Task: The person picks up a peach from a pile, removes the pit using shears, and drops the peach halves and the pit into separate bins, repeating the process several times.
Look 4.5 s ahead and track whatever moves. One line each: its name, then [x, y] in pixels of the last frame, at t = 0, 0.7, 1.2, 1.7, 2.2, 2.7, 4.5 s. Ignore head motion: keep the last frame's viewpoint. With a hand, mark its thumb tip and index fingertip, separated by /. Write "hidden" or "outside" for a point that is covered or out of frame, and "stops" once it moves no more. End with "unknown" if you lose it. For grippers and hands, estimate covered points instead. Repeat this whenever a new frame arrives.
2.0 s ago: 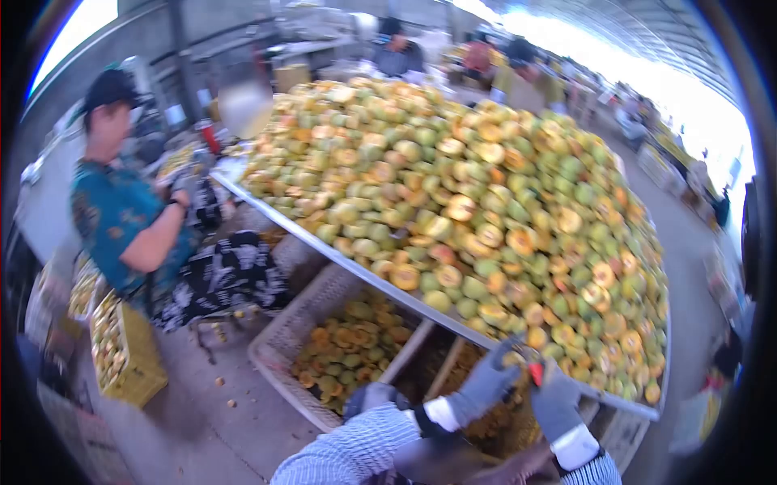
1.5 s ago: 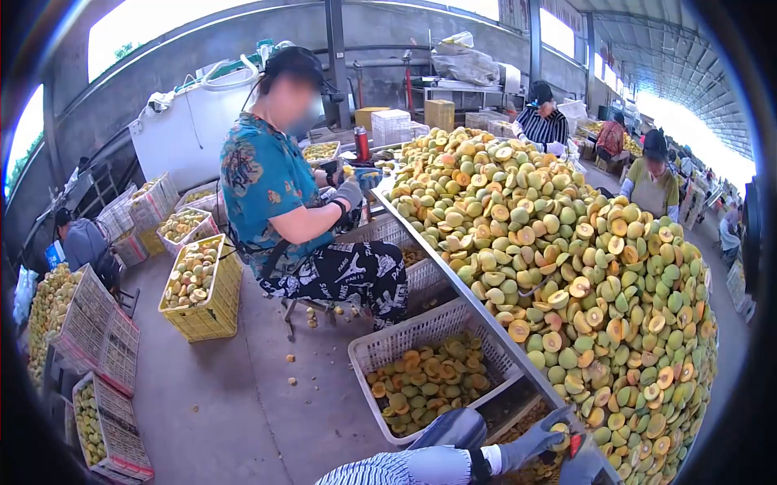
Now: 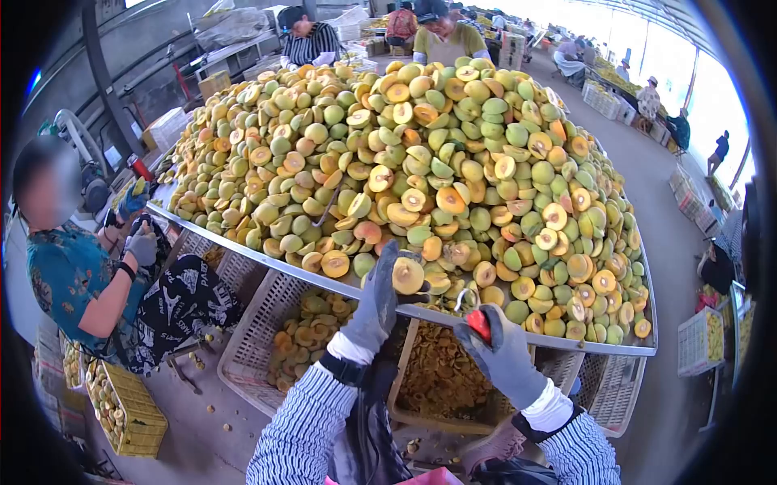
red-handled pitting shears: [475, 318] [451, 337] [456, 355] [450, 365] [467, 368] [466, 380] [492, 420]
yellow peach half: [407, 275] [436, 318] [441, 319] [443, 327] [453, 335] [454, 342] [471, 420]
left hand: [384, 252]/[408, 258] [422, 288]/[444, 281] [441, 290]/[459, 288] [443, 299]/[449, 295] [455, 312]/[471, 318] [456, 326]/[474, 328] [480, 406]/[482, 391]
right hand: [458, 333]/[476, 318] [437, 348]/[442, 347] [455, 338]/[445, 362] [448, 347]/[440, 375] [469, 350]/[454, 382] [464, 362]/[450, 393] [480, 439]/[489, 417]

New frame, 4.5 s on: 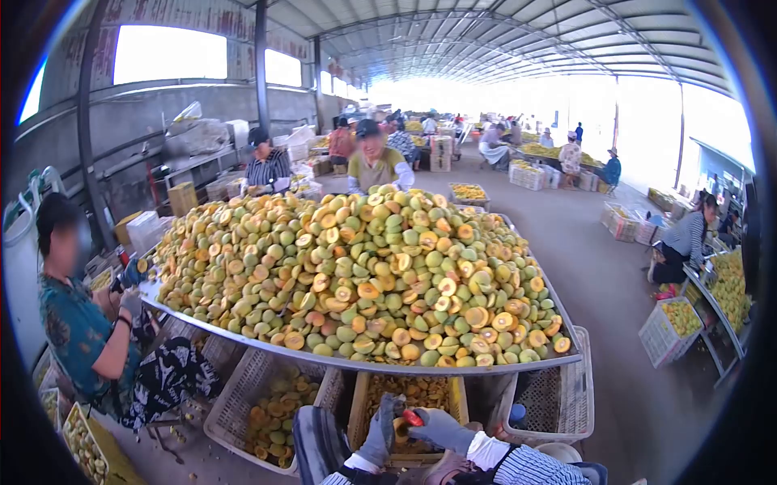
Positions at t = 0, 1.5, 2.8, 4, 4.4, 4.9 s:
red-handled pitting shears: [412, 417] [404, 346] [377, 403] [392, 415] [414, 389] [416, 383]
yellow peach half: [399, 423] [271, 372] hidden hidden hidden hidden
orange peach half: [410, 352] hidden [376, 401] [396, 404] [374, 392] [375, 411]
left hand: [400, 409]/[403, 403] [263, 375]/[256, 366] [363, 373]/[364, 368] [384, 361]/[395, 379] [351, 360]/[368, 363] [345, 373]/[345, 365]
right hand: [404, 429]/[412, 418] [406, 355]/[413, 343] [370, 405]/[373, 416] [390, 398]/[380, 421] [401, 398]/[409, 393] [410, 390]/[421, 377]

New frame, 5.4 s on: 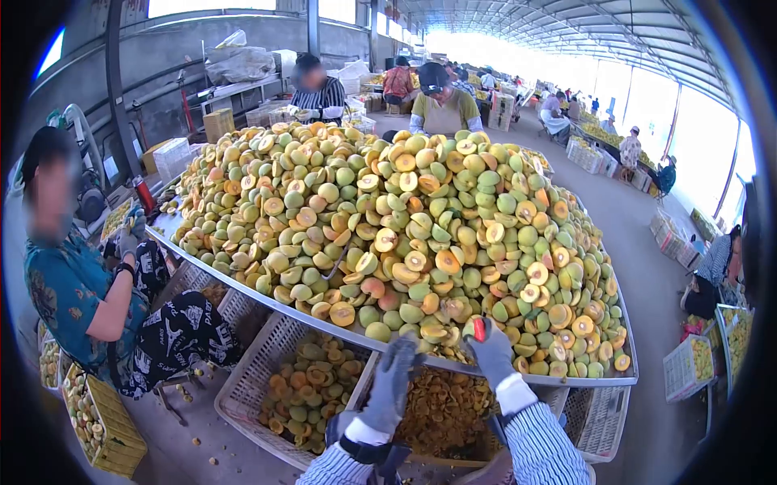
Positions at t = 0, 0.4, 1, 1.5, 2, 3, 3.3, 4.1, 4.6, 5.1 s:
red-handled pitting shears: [478, 326] [465, 369] [437, 382] [439, 409] [459, 414] [444, 326] [434, 367] [423, 383] [433, 395] [441, 405]
green peach half: [471, 329] [432, 361] [424, 371] [432, 378] hidden hidden hidden hidden hidden hidden
yellow-green peach half: [433, 331] [433, 331] [433, 331] [433, 331] [433, 331] [418, 335] [426, 346] [423, 366] [448, 354] [444, 369]
left hand: [409, 346]/[412, 336] [419, 348]/[436, 340] [396, 348]/[423, 352] [417, 347]/[439, 366] [453, 359]/[461, 381] [412, 340]/[409, 324] [411, 343]/[416, 330] [413, 357]/[417, 352] [420, 353]/[419, 340] [422, 351]/[431, 363]
right hand: [463, 342]/[477, 325] [447, 378]/[461, 367] [425, 388]/[437, 386] [439, 391]/[427, 414] [458, 398]/[445, 423] [429, 337]/[440, 328] [423, 374]/[436, 367] [415, 391]/[420, 394] [428, 397]/[421, 388] [431, 403]/[425, 403]

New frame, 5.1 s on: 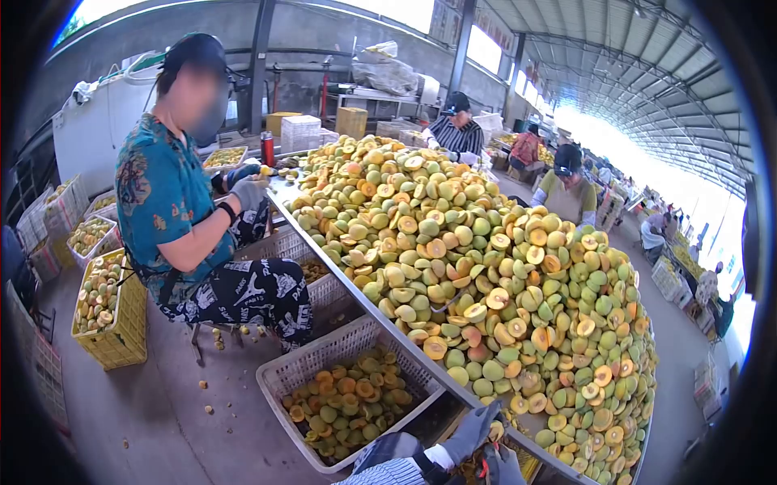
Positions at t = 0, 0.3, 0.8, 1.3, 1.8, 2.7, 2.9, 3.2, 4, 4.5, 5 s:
red-handled pitting shears: [489, 458] [489, 449] [500, 437] [493, 457] [503, 461] [509, 469] [509, 449] [503, 453] [496, 470] [539, 460] [542, 397]
yellow-green peach half: [495, 430] [494, 426] [492, 424] [502, 424] [501, 438] [493, 427] [492, 434] [491, 439] [483, 458] hidden hidden
peach pit with yellow flesh: hidden hidden hidden hidden hidden [513, 456] [507, 436] [500, 442] [494, 459] hidden hidden
left hand: [499, 406]/[498, 420] [493, 399]/[502, 418] [494, 406]/[497, 411] [509, 413]/[508, 410] [518, 422]/[521, 411] [492, 397]/[506, 409] [494, 404]/[505, 411] [499, 414]/[504, 415] [496, 434]/[501, 434] [458, 381]/[447, 361] [497, 390]/[503, 397]
right hand: [483, 454]/[475, 452] [487, 445]/[481, 452] [492, 438]/[492, 439] [503, 437]/[486, 452] [512, 444]/[492, 464] [500, 470]/[513, 466] [499, 452]/[515, 444] [493, 459]/[511, 449] [486, 473]/[503, 467] [520, 460]/[536, 457] [522, 404]/[535, 396]

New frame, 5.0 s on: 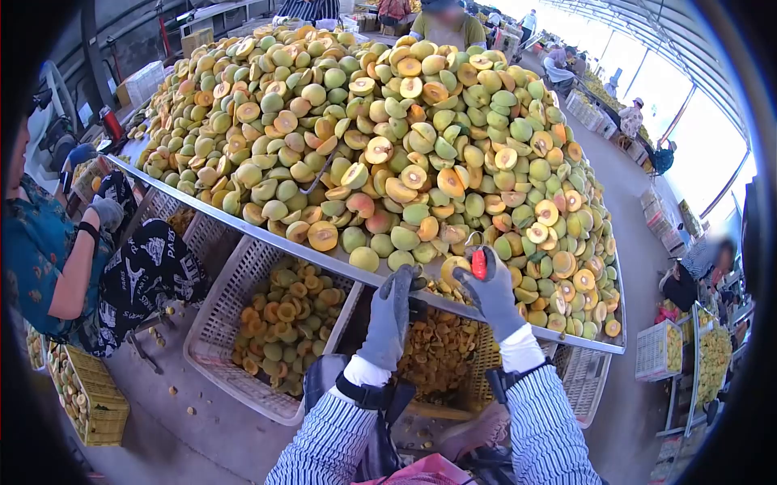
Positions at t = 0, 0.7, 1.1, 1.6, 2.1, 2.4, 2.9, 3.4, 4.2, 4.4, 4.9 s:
red-handled pitting shears: [478, 259] [440, 340] [437, 368] [459, 375] [466, 380] [450, 358] [450, 328] [498, 283] [450, 333] [438, 332] [427, 333]
yellow peach half: [455, 270] [428, 318] [434, 324] [454, 333] [462, 338] [417, 311] [426, 317] [316, 298] hidden hidden hidden
orange peach half: [477, 261] [477, 261] [477, 261] [477, 261] [477, 261] [477, 261] [477, 261] [477, 261] [421, 300] [418, 305] [413, 311]
left hand: [408, 271]/[423, 276] [431, 309]/[434, 302] [436, 311]/[441, 313] [459, 319]/[462, 324] [463, 307]/[473, 324] [395, 284]/[425, 294] [408, 297]/[425, 293] [335, 286]/[313, 270] [418, 296]/[425, 288] [400, 293]/[418, 287] [414, 306]/[414, 298]
right hand: [455, 276]/[469, 260] [430, 344]/[438, 344] [438, 348]/[431, 368] [464, 354]/[450, 388] [463, 361]/[449, 385] [442, 370]/[451, 369] [446, 338]/[459, 323] [482, 292]/[500, 278] [438, 338]/[449, 328] [425, 342]/[440, 332] [414, 339]/[422, 332]

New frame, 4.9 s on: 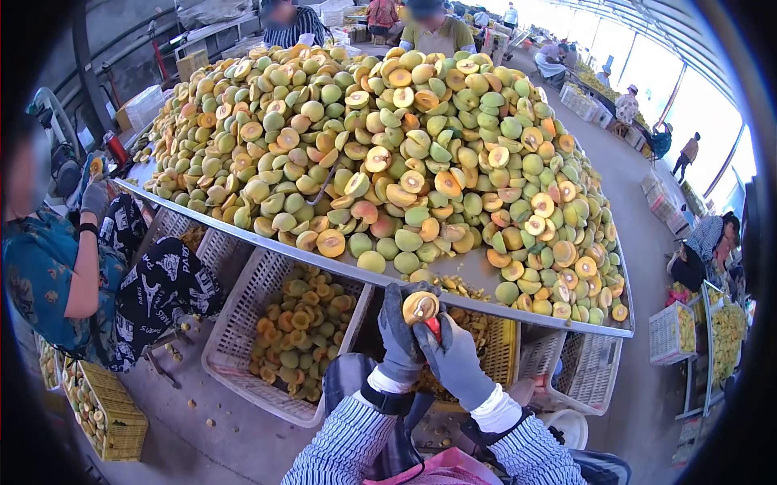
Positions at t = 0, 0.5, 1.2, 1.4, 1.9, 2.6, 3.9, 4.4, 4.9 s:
red-handled pitting shears: [432, 324] [456, 367] [456, 361] [470, 357] [456, 320] [507, 315] [446, 329] [455, 342] [456, 344]
orange peach half: [420, 308] [437, 326] [442, 320] [428, 307] [434, 316] [418, 321] hidden hidden hidden
left hand: [418, 299]/[418, 293] [442, 308]/[437, 295] [438, 293]/[454, 297] [410, 281]/[437, 290] [412, 288]/[432, 293] [410, 293]/[420, 294] [419, 295]/[431, 289] [432, 290]/[449, 297] [433, 281]/[452, 306]
right hand: [420, 330]/[428, 324] [449, 348]/[445, 371] [447, 357]/[444, 370] [463, 365]/[471, 363] [452, 328]/[464, 314] [490, 322]/[499, 315] [438, 339]/[454, 329] [443, 343]/[448, 350] [444, 346]/[448, 363]

